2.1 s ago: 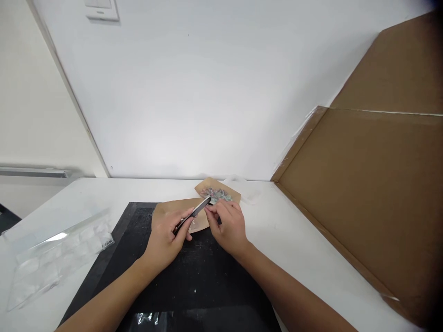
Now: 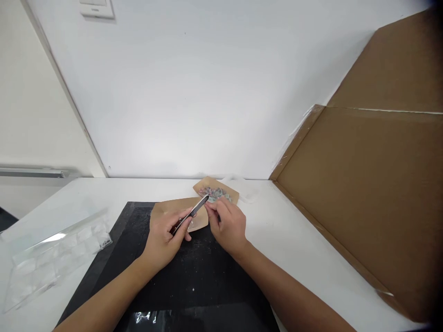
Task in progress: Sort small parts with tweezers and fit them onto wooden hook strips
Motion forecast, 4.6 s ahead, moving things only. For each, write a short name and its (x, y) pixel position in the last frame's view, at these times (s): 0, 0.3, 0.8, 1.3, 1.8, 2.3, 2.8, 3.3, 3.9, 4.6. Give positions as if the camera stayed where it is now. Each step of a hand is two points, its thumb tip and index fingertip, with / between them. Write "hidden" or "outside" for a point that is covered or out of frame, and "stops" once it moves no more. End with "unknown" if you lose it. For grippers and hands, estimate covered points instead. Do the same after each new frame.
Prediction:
right hand: (208, 207)/(207, 212) (203, 214)/(203, 219) (209, 206)/(210, 212) (210, 205)/(210, 210) (215, 202)/(214, 206) (206, 209)/(206, 213) stops

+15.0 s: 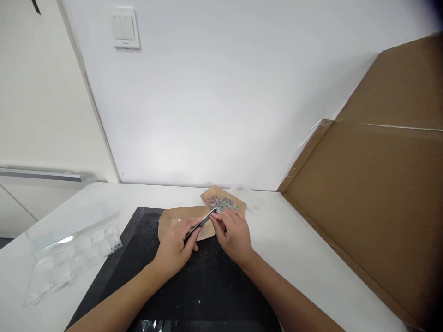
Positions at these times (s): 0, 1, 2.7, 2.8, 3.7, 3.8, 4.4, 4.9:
black metal tweezers: (199, 224) (198, 224) (193, 217) (192, 217) (181, 216) (181, 216) (179, 207) (186, 211)
curved brown paper sheet with a few tiny pale parts: (186, 222) (186, 222) (186, 222) (186, 222) (186, 222) (186, 222) (191, 224) (197, 230)
left hand: (200, 230)/(206, 218) (198, 230)/(204, 220) (196, 223)/(197, 213) unknown
right hand: (213, 218)/(213, 222) (209, 224)/(208, 227) (210, 231)/(205, 228) (207, 234)/(202, 230) (211, 222)/(207, 220) (212, 223)/(208, 221) (202, 235)/(203, 236) (203, 236)/(201, 235)

